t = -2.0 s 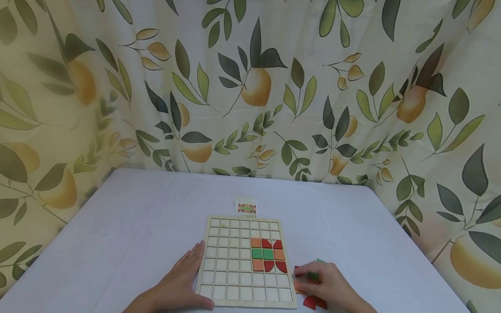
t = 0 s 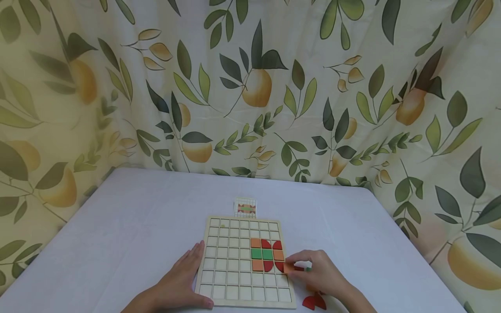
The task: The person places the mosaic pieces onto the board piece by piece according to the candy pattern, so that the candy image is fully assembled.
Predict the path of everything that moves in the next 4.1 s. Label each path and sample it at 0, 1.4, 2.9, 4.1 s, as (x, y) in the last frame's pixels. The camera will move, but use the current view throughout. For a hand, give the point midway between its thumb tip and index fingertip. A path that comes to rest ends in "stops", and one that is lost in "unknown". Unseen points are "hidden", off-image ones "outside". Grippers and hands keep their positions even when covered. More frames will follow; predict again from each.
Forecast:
orange square tile: (288, 269) (263, 246) (247, 242) (244, 242)
right hand: (293, 267) (267, 244) (252, 240) (250, 242)

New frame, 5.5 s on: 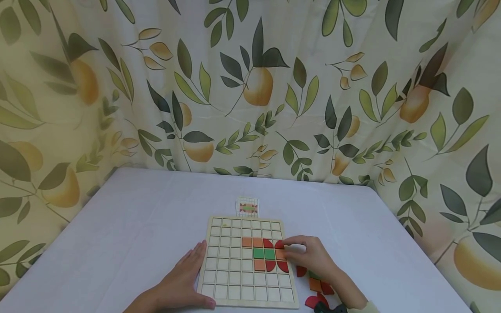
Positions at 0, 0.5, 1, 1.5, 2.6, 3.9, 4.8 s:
green square tile: (323, 265) (323, 265) (323, 265) (323, 262) (326, 264) (308, 252) (286, 248)
right hand: (289, 248) (304, 252) (315, 261) (325, 260) (333, 264) (317, 251) (294, 246)

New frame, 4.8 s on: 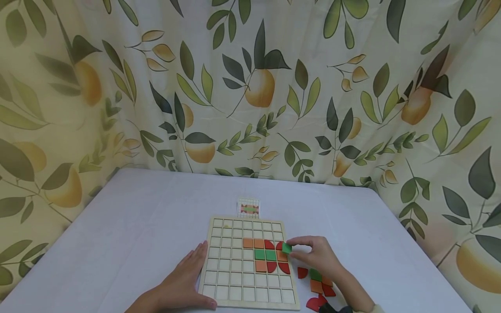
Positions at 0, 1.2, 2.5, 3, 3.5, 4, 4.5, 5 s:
green square tile: (287, 249) (259, 245) (247, 252) stops
right hand: (295, 247) (267, 244) (256, 253) (256, 253) (257, 253) (270, 252) (287, 255) (305, 261)

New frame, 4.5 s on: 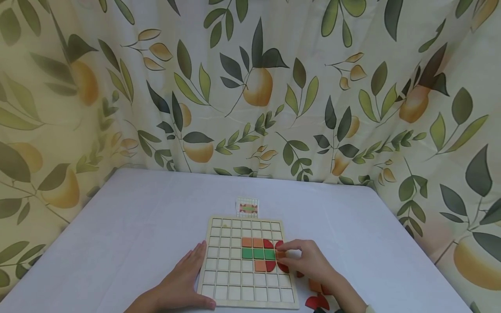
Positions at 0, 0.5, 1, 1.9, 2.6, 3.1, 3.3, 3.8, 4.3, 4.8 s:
orange square tile: (315, 285) (315, 285) (315, 285) (315, 285) (314, 285) (314, 286) (314, 286) (305, 274) (294, 269) (284, 264)
right hand: (285, 255) (303, 260) (315, 267) (316, 283) (316, 285) (316, 287) (316, 286) (309, 273) (297, 268) (289, 264)

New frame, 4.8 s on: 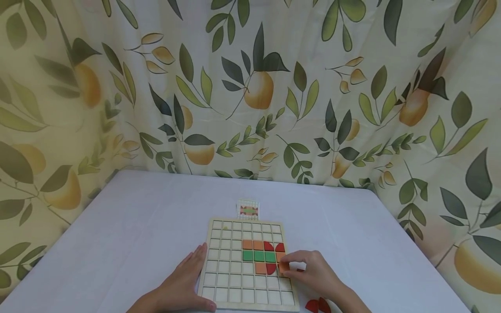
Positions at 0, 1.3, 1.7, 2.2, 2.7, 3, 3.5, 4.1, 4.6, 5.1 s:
orange square tile: (284, 266) (258, 263) (253, 266) (250, 266) stops
right hand: (289, 266) (263, 263) (258, 267) (255, 265) (253, 266) (252, 267) (268, 263) (297, 266) (302, 272) (303, 264)

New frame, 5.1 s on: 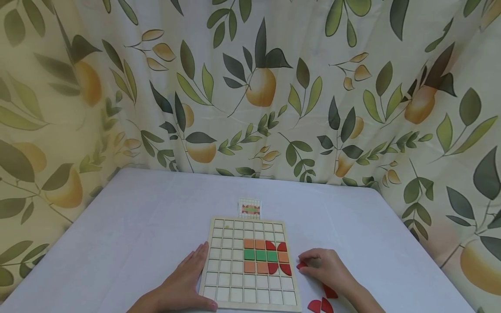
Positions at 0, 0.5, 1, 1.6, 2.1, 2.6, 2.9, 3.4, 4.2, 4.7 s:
red quarter-circle tile: (301, 265) (301, 262) (302, 264) (301, 263) (301, 266) (299, 263) (286, 258) (267, 251) (244, 246) (239, 244)
right hand: (305, 264) (305, 261) (308, 264) (306, 261) (306, 264) (305, 262) (293, 255) (274, 248) (252, 245) (247, 242)

